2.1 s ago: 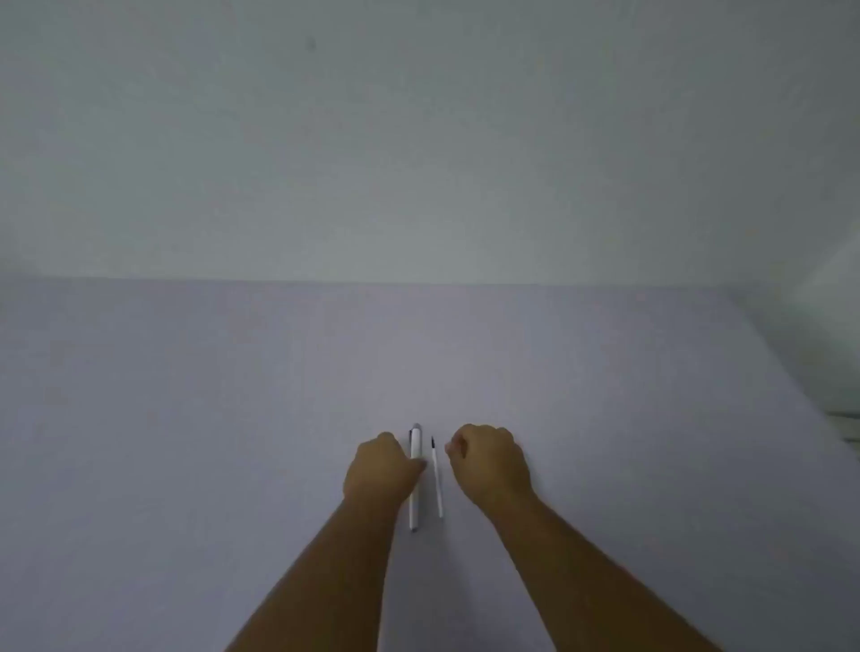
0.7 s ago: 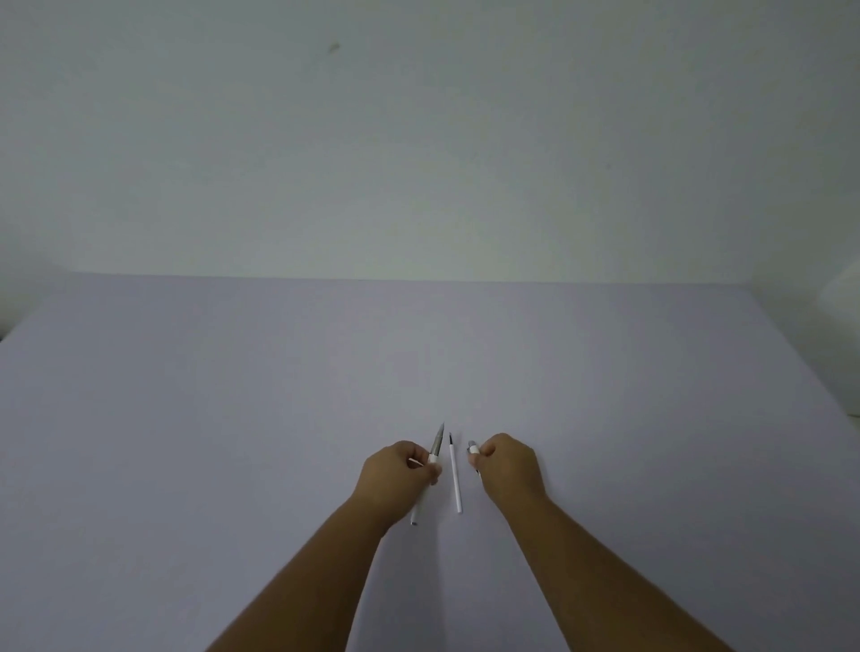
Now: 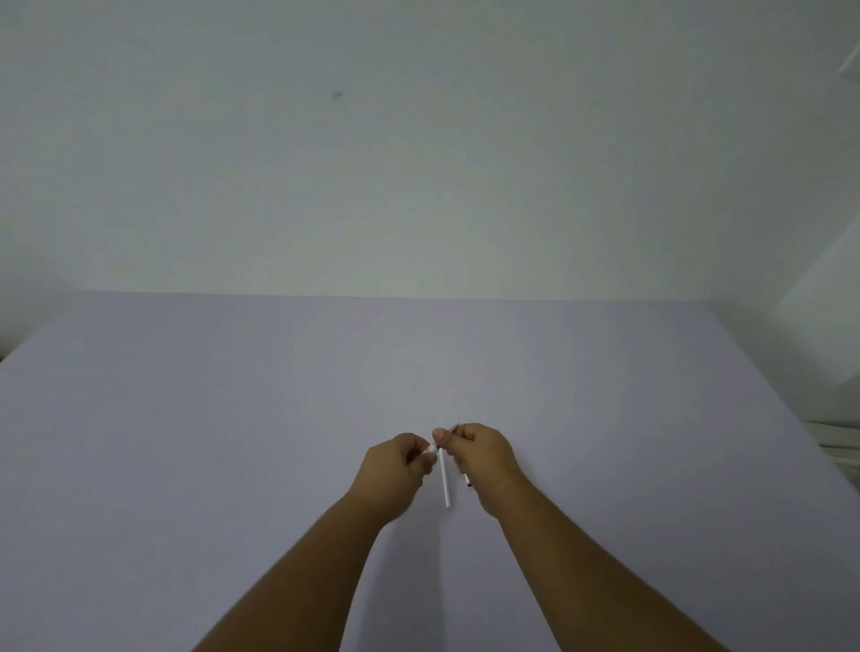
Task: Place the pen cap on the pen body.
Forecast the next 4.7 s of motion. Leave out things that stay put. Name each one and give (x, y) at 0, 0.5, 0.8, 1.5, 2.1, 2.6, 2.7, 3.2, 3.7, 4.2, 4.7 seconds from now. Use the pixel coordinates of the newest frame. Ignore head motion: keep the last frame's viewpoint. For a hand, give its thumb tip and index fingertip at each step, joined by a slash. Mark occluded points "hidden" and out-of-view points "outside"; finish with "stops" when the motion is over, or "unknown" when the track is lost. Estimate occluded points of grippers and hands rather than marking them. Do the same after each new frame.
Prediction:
silver pen grip section: (445, 436) (453, 434) (463, 443) (465, 442) (452, 444) (454, 439) (451, 442) (458, 435) (463, 412) (491, 373) (487, 423)
clear ink refill with dark end: hidden hidden hidden hidden hidden hidden hidden hidden hidden (452, 417) (436, 436)
left hand: (430, 446)/(430, 456) (432, 453)/(447, 469) (442, 451)/(442, 465) (440, 450)/(439, 466) (436, 446)/(437, 466) (433, 447)/(433, 465) (433, 446)/(433, 466) (433, 444)/(431, 464) (439, 434)/(442, 449) (433, 433)/(442, 435) (422, 454)/(431, 456)
right hand: (435, 428)/(440, 451) (444, 433)/(437, 446) (444, 434)/(445, 455) (448, 438)/(448, 441) (449, 424)/(448, 442) (448, 429)/(445, 424) (445, 423)/(444, 439) (452, 439)/(446, 423) (465, 411)/(453, 393) (489, 373)/(494, 357) (494, 474)/(484, 471)

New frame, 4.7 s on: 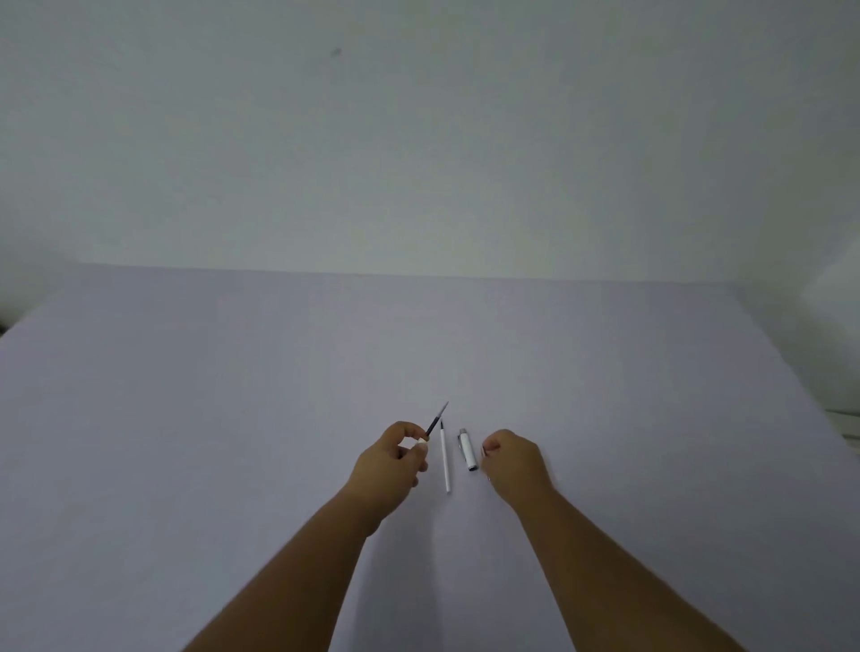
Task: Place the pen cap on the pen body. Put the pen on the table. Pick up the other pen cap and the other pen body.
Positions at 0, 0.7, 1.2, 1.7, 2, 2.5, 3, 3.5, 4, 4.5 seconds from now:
white pen barrel: (419, 444) (434, 441) (429, 446) (419, 447) (411, 452) (392, 471) (414, 472) (436, 467) (441, 453) (422, 449)
silver pen grip section: (489, 409) (483, 466) (483, 466) (483, 466) (483, 466) (483, 466) (483, 466) (483, 466) (483, 466) (479, 459)
clear ink refill with dark end: (435, 421) (454, 422) (498, 461) (501, 472) stops
white ink refill with black tip: (445, 456) (445, 456) (445, 456) (445, 456) (445, 456) (430, 451) (455, 433) (462, 443) (457, 436) (437, 428)
left hand: (421, 439)/(430, 440) (437, 433)/(445, 436) (431, 446)/(438, 447) (422, 449)/(427, 444) (414, 451)/(418, 447) (397, 471)/(397, 467) (420, 472)/(421, 470) (439, 469)/(442, 468) (446, 452)/(452, 441) (429, 448)/(433, 437)
right hand: (496, 459)/(486, 455) (460, 422)/(457, 424) (500, 445)/(505, 459) (497, 451)/(501, 465) (459, 438)/(463, 451) (432, 462)/(433, 468) (454, 438)/(446, 442) (463, 434)/(458, 446) (472, 412)/(467, 424) (484, 453)/(489, 458)

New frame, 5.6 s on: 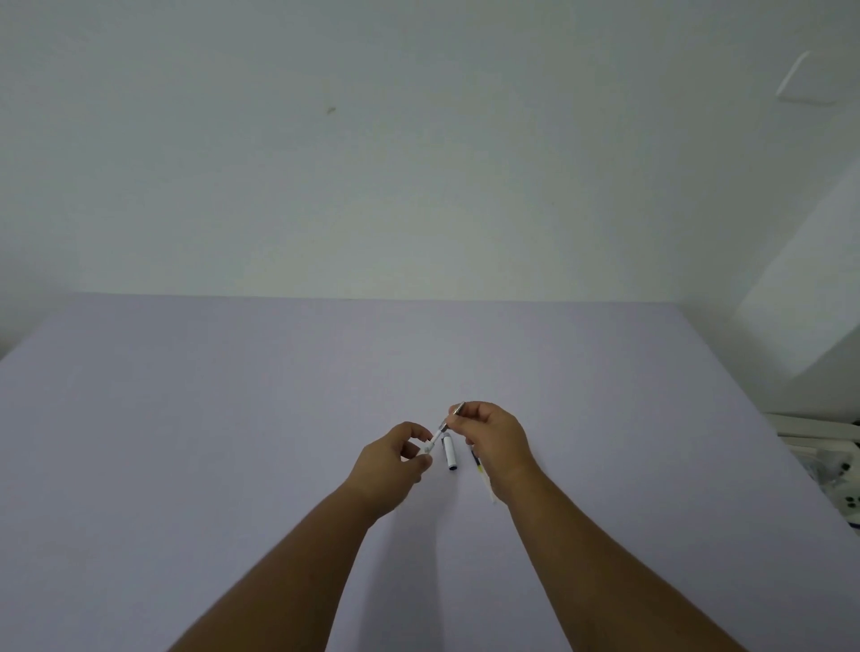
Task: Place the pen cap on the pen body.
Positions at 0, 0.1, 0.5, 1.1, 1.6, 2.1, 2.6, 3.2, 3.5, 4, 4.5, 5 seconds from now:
white pen barrel: (423, 452) (427, 449) (432, 446) (434, 443) (438, 444) (439, 441) (444, 441) (444, 437) (445, 433) (443, 432) (439, 432) (423, 444)
left hand: (428, 451)/(432, 441) (432, 451)/(434, 441) (433, 450)/(432, 448) (433, 448)/(432, 445) (438, 447)/(438, 445) (440, 445)/(439, 442) (444, 445)/(444, 443) (444, 441)/(444, 439) (447, 437)/(447, 434) (447, 435)/(446, 433) (442, 438)/(442, 437) (428, 444)/(427, 436)
right hand: (450, 414)/(448, 410) (446, 424)/(443, 417) (438, 421)/(445, 427) (448, 406)/(449, 424) (445, 406)/(455, 433) (446, 416)/(445, 423) (453, 405)/(453, 423) (455, 409)/(452, 421) (455, 401)/(457, 422) (454, 403)/(454, 419) (452, 405)/(447, 418) (463, 412)/(463, 426)

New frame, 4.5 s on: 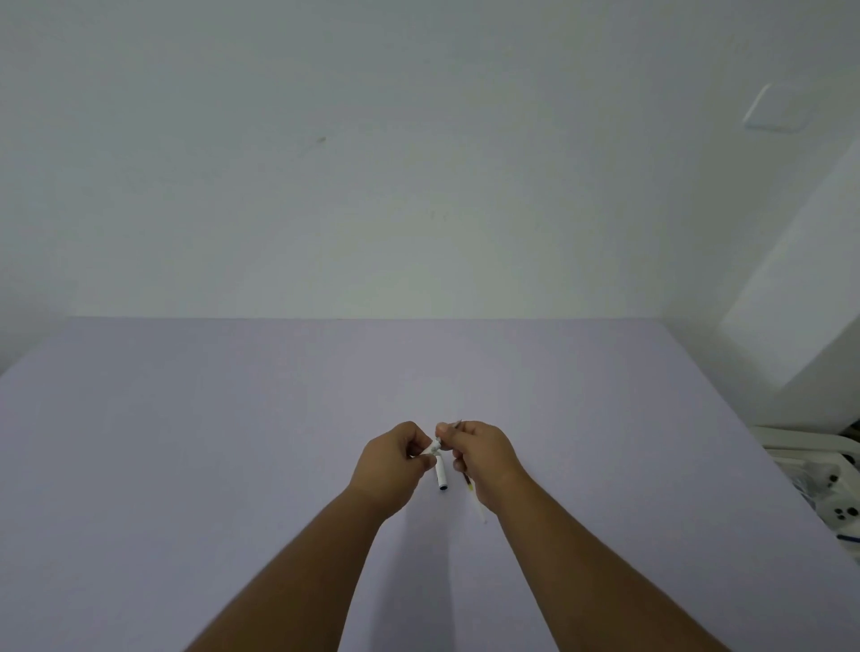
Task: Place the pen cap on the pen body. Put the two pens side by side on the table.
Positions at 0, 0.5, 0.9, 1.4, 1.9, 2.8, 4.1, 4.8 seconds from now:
white pen barrel: (427, 452) (412, 463) (401, 497) (405, 501) (413, 496) (418, 500) (422, 505) (422, 506)
white pen cap with clip: (441, 472) (441, 472) (437, 462) (434, 417) (427, 437) (421, 444) (419, 457) (420, 458)
silver pen grip section: (449, 432) (426, 439) (411, 452) (418, 454) hidden hidden hidden hidden
clear ink refill with dark end: (472, 488) (472, 488) hidden hidden hidden (471, 489) (453, 483) (452, 482)
left hand: (430, 457)/(430, 456) (417, 464)/(416, 456) (412, 485)/(411, 473) (416, 490)/(421, 483) (425, 484)/(427, 479) (425, 484)/(424, 478) (427, 490)/(418, 486) (426, 491)/(417, 489)
right hand: (439, 424)/(435, 437) (452, 430)/(452, 445) (437, 459)/(445, 457) (429, 421)/(426, 424) (419, 443)/(420, 446) (469, 447)/(461, 460) (463, 489)/(457, 484) (459, 492)/(455, 486)

